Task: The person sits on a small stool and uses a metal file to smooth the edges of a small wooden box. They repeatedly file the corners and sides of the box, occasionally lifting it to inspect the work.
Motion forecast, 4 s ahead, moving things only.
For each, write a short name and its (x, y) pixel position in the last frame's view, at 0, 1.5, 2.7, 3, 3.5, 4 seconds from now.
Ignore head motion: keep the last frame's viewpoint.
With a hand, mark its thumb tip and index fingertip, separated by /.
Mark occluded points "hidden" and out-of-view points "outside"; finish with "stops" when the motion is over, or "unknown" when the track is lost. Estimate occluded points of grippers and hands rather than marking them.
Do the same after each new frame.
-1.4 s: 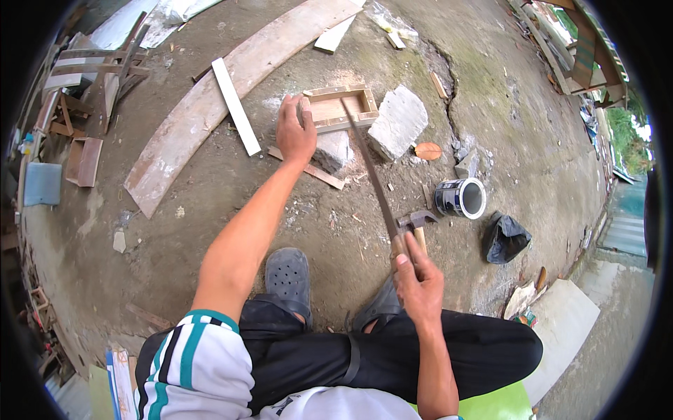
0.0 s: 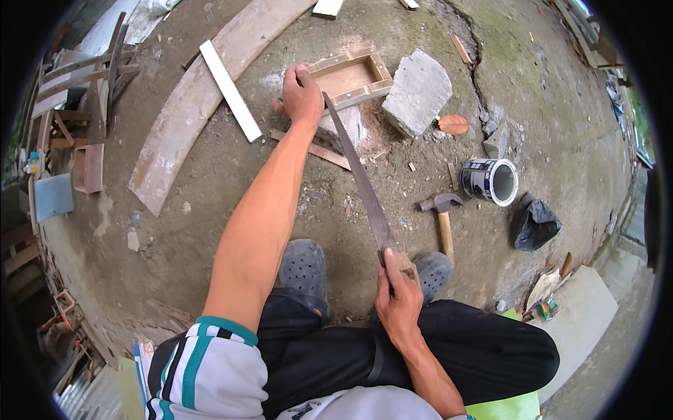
hand saw with wooden handle: (371, 205) (366, 195) (364, 176) (367, 192) (389, 190) (381, 199)
left hand: (300, 66)/(308, 66) (301, 64)/(306, 64) (305, 64)/(311, 64) (304, 62)/(309, 62) (315, 56)/(312, 59) (315, 59)/(314, 59)
right hand: (381, 266)/(386, 242) (377, 256)/(381, 234) (377, 251)/(382, 229) (374, 260)/(382, 237) (402, 257)/(409, 233) (399, 256)/(403, 236)

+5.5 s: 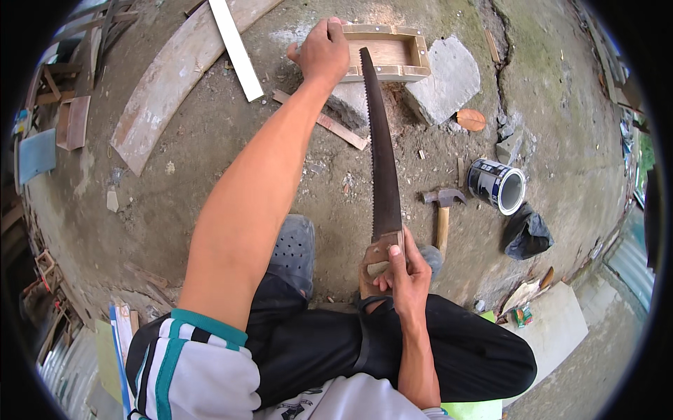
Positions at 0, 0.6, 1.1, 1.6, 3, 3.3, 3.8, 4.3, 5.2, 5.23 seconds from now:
small wooden box: (380, 54) (381, 53) (380, 53) (380, 53) (380, 51) (376, 51) (368, 45) (328, 85) (353, 71) (353, 73)
hand saw with wooden handle: (386, 181) (385, 181) (385, 184) (385, 181) (388, 186) (448, 185) (444, 179) (430, 172) (386, 142) (384, 137)
left hand: (332, 22)/(343, 25) (334, 21)/(344, 24) (335, 20)/(344, 24) (334, 20)/(343, 24) (338, 19)/(343, 24) (363, 25)/(346, 13) (371, 73)/(341, 72) (342, 57)/(326, 64) (361, 97)/(342, 37) (360, 98)/(343, 40)
right hand: (392, 239)/(398, 218) (392, 239)/(396, 218) (393, 240)/(395, 219) (394, 236)/(397, 215) (389, 251)/(407, 227) (430, 240)/(447, 218) (421, 239)/(433, 212) (409, 242)/(418, 207) (389, 211)/(403, 184) (387, 208)/(401, 181)

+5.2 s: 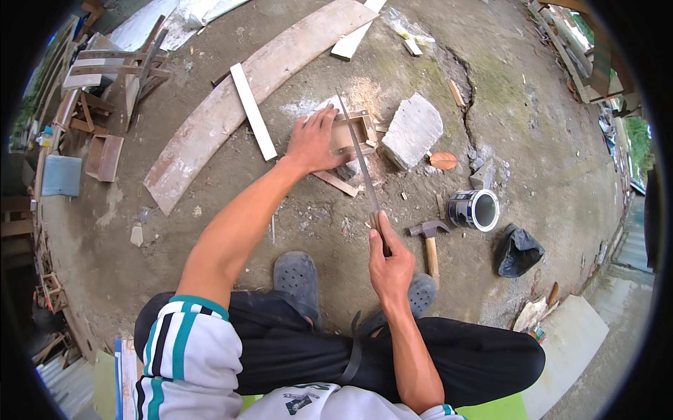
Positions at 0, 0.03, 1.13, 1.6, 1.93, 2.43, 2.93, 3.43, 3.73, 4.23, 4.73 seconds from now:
hand saw with wooden handle: (367, 183) (365, 179) (367, 193) (360, 174) (359, 172) (361, 190) (367, 188) (364, 163) (362, 159) (362, 157) (381, 188)
right hand: (374, 235)/(384, 214) (373, 232)/(382, 211) (368, 240)/(375, 220) (362, 227)/(370, 203) (362, 224)/(368, 204) (363, 240)/(371, 219) (370, 233)/(377, 212) (368, 217)/(373, 197) (369, 212)/(374, 193) (367, 206)/(373, 187) (386, 228)/(395, 212)

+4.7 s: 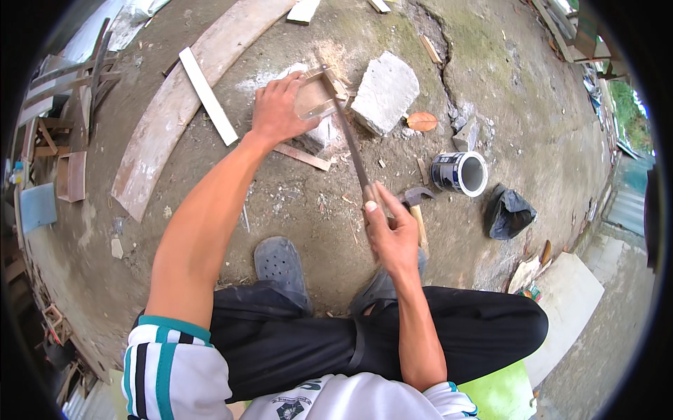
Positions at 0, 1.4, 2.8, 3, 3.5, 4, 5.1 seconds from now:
hand saw with wooden handle: (356, 161) (341, 150) (334, 152) (334, 147) (332, 140) (325, 138) (321, 114)
right hand: (366, 205)/(375, 186) (357, 213)/(362, 189) (346, 228)/(350, 196) (344, 217)/(348, 184) (340, 212)/(342, 179) (334, 202)/(335, 170) (328, 173)/(331, 143)

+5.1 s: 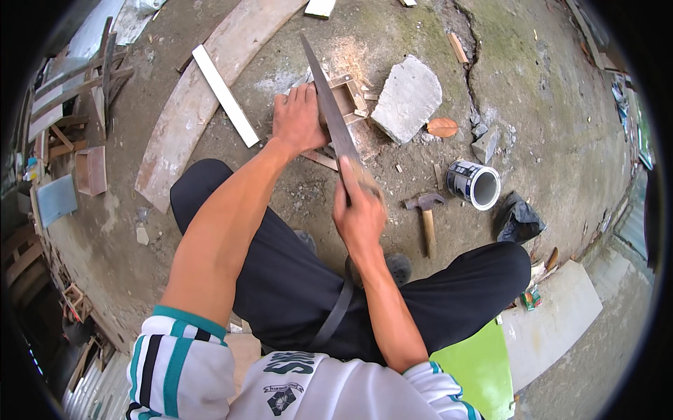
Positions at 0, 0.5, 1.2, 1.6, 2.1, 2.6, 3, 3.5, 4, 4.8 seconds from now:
hand saw with wooden handle: (338, 130) (339, 139) (339, 144) (352, 157) (382, 162) (367, 153) (348, 139) (342, 143) (333, 133) (335, 129)
left hand: (329, 128)/(309, 86) (329, 131)/(310, 88) (329, 123)/(308, 81) (337, 124)/(314, 79) (340, 99)/(328, 81) (344, 113)/(324, 77) (339, 137)/(322, 85) (326, 135)/(319, 91) (325, 129)/(314, 85) (325, 133)/(314, 89)
right hand: (344, 187)/(347, 161) (342, 191)/(346, 166) (347, 207)/(350, 180) (354, 216)/(368, 189) (396, 220)/(399, 199) (376, 207)/(385, 186) (360, 187)/(369, 167) (342, 199)/(350, 176) (328, 194)/(336, 169) (326, 180)/(333, 153)

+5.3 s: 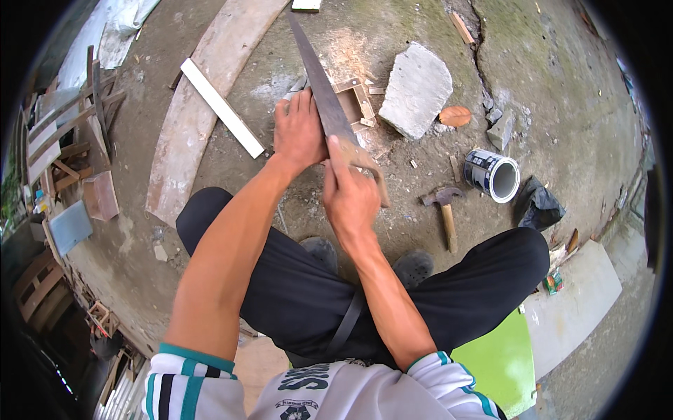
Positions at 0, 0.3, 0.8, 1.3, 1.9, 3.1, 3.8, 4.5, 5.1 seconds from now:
hand saw with wooden handle: (331, 111) (331, 111) (333, 111) (341, 132) (342, 130) (371, 133) (375, 144) (380, 139) (368, 118)
left hand: (331, 136)/(314, 93) (331, 136)/(315, 95) (327, 135)/(316, 94) (331, 135)/(318, 94) (333, 133)/(317, 92) (345, 135)/(323, 83) stops
right hand: (335, 171)/(337, 144) (334, 179)/(337, 149) (333, 176)/(334, 146) (338, 188)/(339, 156) (344, 188)/(346, 159) (381, 193)/(388, 173) (399, 200)/(401, 183) (406, 190)/(410, 173) (395, 162)/(400, 147)

